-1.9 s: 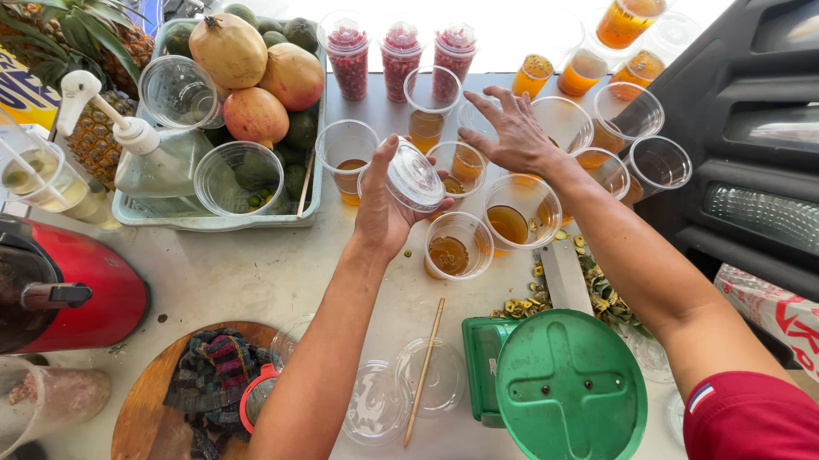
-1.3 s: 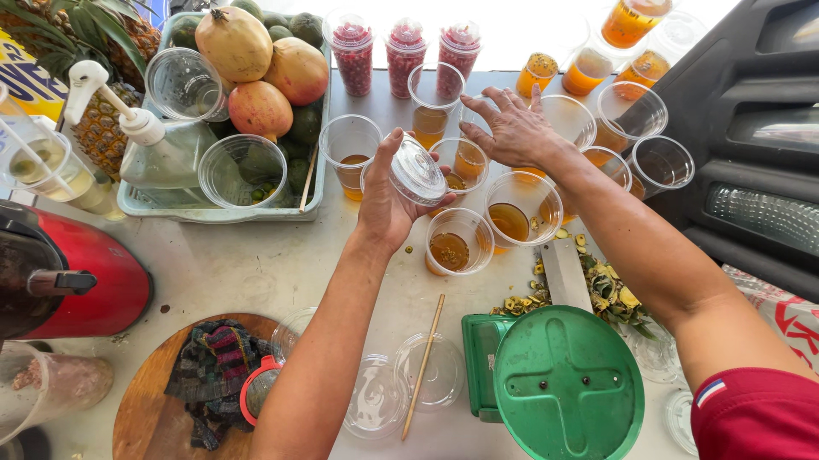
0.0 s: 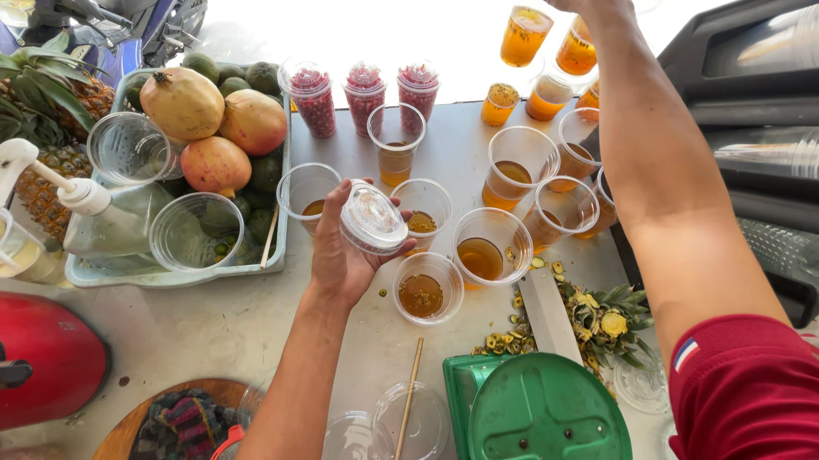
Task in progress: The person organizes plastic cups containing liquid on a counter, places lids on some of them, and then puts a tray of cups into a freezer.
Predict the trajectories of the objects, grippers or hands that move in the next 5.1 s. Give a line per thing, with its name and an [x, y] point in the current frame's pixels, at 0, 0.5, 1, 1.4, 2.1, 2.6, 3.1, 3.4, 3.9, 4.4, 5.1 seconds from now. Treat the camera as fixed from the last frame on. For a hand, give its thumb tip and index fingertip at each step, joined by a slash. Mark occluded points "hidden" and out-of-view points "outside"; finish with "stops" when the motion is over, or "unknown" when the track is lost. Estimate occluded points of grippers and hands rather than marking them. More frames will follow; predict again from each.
stack of clear plastic lids: [374, 218] [371, 216] [368, 222] [342, 233] [301, 253] [121, 403] outside outside outside outside outside
small plastic cup of juice: [395, 143] [395, 143] [395, 143] [395, 143] [381, 155] [254, 142] outside outside outside outside outside
small clear plastic lid: hidden hidden hidden [386, 131] [378, 132] [238, 116] outside outside outside outside outside
left hand: [340, 187]/[371, 181] [337, 183]/[370, 182] [323, 187]/[370, 175] [300, 203]/[337, 194] [243, 233]/[296, 209] [18, 420]/[105, 362] outside outside outside outside outside/[218, 445]

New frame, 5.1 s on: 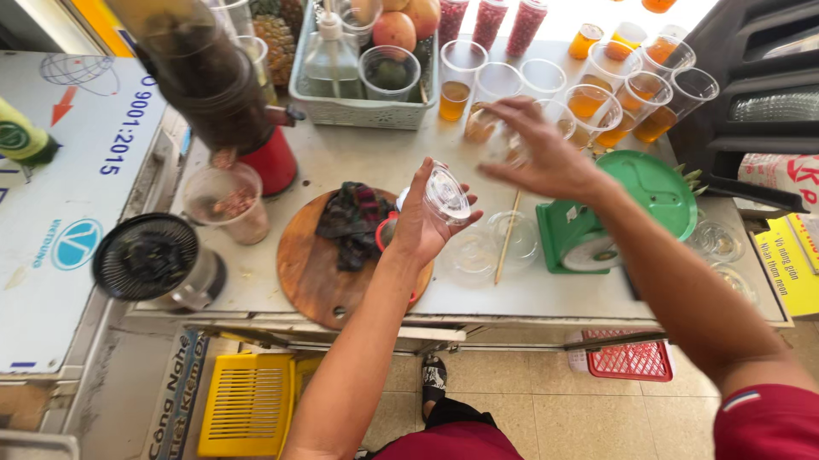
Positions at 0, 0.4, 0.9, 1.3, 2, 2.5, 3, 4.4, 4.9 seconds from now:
stack of clear plastic lids: [447, 193] [501, 180] [531, 162] [511, 167] [149, 338] outside outside [430, 186] [466, 156]
small plastic cup of passion fruit juice: hidden [540, 138] [543, 129] [540, 138] [207, 257] outside outside hidden hidden
small clear plastic lid: [504, 138] [558, 113] [556, 109] [556, 115] [151, 270] outside outside hidden hidden
left hand: [420, 163]/[444, 171] [486, 151]/[498, 158] [511, 137]/[531, 139] [490, 141]/[514, 145] [68, 360]/[138, 298] outside outside [402, 158]/[431, 159] [446, 127]/[467, 132]
right hand: [485, 178]/[484, 110] [552, 142]/[541, 95] [549, 142]/[528, 116] [557, 153]/[521, 117] [230, 276]/[142, 233] outside outside [494, 101]/[506, 45] [484, 92]/[490, 47]

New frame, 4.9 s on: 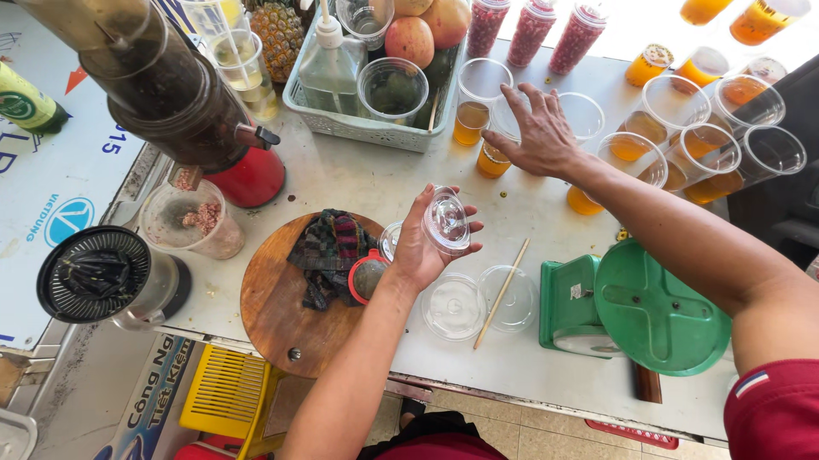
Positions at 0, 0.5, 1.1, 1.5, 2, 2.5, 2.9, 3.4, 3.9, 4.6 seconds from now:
stack of clear plastic lids: [447, 221] [449, 219] [371, 223] [121, 357] outside outside outside [242, 298] [452, 212] [461, 181]
small plastic cup of passion fruit juice: [502, 138] [497, 147] [472, 164] [156, 316] outside outside outside hidden hidden hidden
small clear plastic lid: [514, 118] [505, 127] [320, 216] [104, 322] outside outside outside hidden hidden hidden
left hand: [427, 188]/[454, 191] [430, 186]/[458, 189] [334, 195]/[374, 191] [48, 353]/[115, 316] outside outside outside [225, 303]/[241, 280] [427, 236]/[442, 218] [435, 201]/[451, 188]
right hand: [489, 139]/[506, 85] [487, 147]/[485, 106] [472, 179]/[442, 115] [205, 319]/[122, 250] outside outside outside [226, 319]/[232, 292] [442, 239]/[434, 232] [448, 200]/[439, 197]

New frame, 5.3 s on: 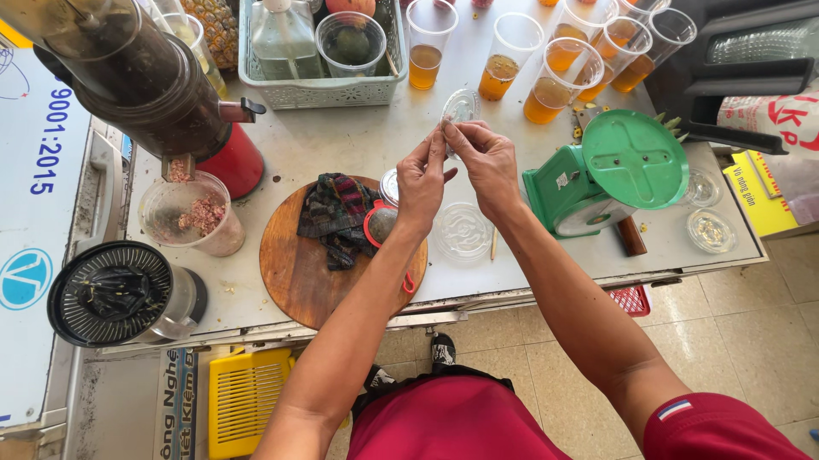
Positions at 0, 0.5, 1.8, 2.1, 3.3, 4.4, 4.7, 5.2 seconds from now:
stack of clear plastic lids: [458, 110] [457, 125] [496, 113] [507, 121] [486, 80] hidden hidden hidden
small clear plastic lid: hidden hidden [541, 11] [526, 21] stops
left hand: [441, 137]/[450, 122] [442, 140]/[449, 132] [511, 55]/[512, 61] [519, 72]/[483, 58] [455, 58]/[469, 65] [446, 55]/[405, 31] [448, 51]/[408, 26] [486, 56]/[443, 43]
right hand: [450, 131]/[441, 132] [446, 139]/[442, 143] [537, 55]/outside [521, 42]/outside [510, 95]/[481, 24] [411, 7]/outside [412, 8]/outside outside

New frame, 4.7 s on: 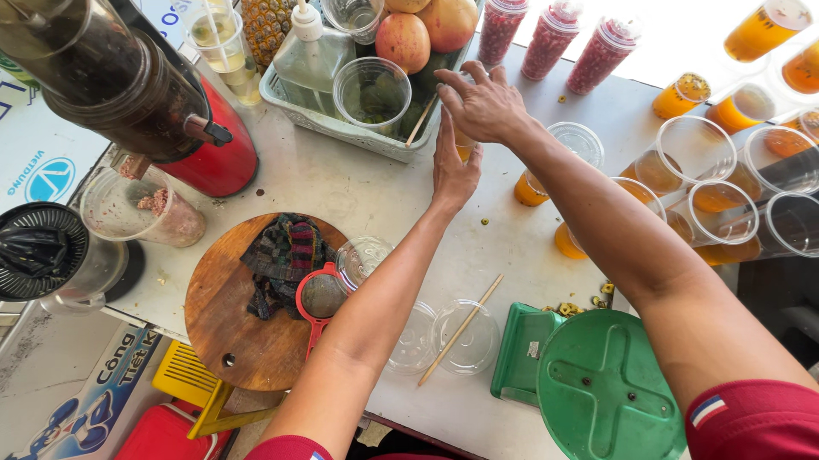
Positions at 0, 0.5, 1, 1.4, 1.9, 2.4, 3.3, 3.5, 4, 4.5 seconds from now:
large plastic cup of juice: [604, 221] [604, 221] [604, 221] [604, 221] [604, 221] [620, 225] [624, 228] [619, 225] [541, 232] [501, 213]
large clear plastic lid: [465, 336] [465, 336] [465, 336] [464, 329] [609, 235] [748, 198] [635, 227] [629, 224] [547, 226] [504, 208]
left hand: [482, 146]/[445, 104] [513, 173]/[473, 138] [571, 253]/[568, 240] [467, 314]/[458, 291] [545, 217]/[552, 208] [617, 270]/[599, 183] [628, 271]/[612, 193] [628, 266]/[612, 194] [549, 271]/[532, 195] [512, 252]/[486, 179]
right hand: [444, 92]/[441, 70] [558, 108]/[564, 74] [717, 298]/[708, 286] [558, 301]/[565, 267] [563, 276]/[618, 190] [750, 203]/[744, 152] [598, 237]/[616, 192] [593, 237]/[604, 195] [554, 184]/[586, 116] [550, 182]/[561, 110]

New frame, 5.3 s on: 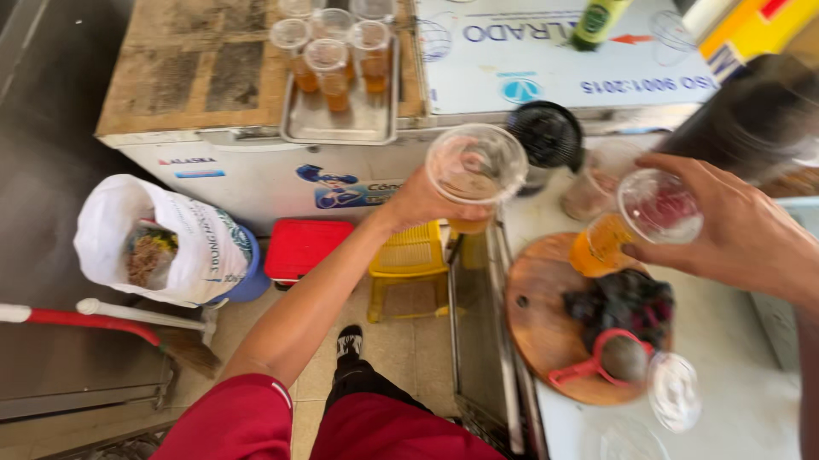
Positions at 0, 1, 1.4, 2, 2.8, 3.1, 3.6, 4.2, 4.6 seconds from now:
small plastic cup of passion fruit juice: [633, 226] [382, 103] [424, 104] [753, 380] outside outside outside stops
large plastic cup of juice: [473, 175] [297, 100] [303, 105] hidden hidden hidden hidden hidden hidden
small clear plastic lid: [660, 206] [388, 90] [434, 92] [782, 378] outside outside outside stops
large clear plastic lid: [476, 164] [298, 94] [301, 97] hidden hidden hidden hidden hidden hidden
left hand: [478, 217]/[475, 143] [325, 124]/[283, 89] [370, 162]/[347, 141] [701, 428]/[747, 349] outside outside [738, 448]/[746, 419] outside/[711, 452] outside
right hand: [630, 254]/[647, 162] [374, 116]/[391, 71] [413, 122]/[444, 70] [698, 366]/outside outside outside outside outside outside

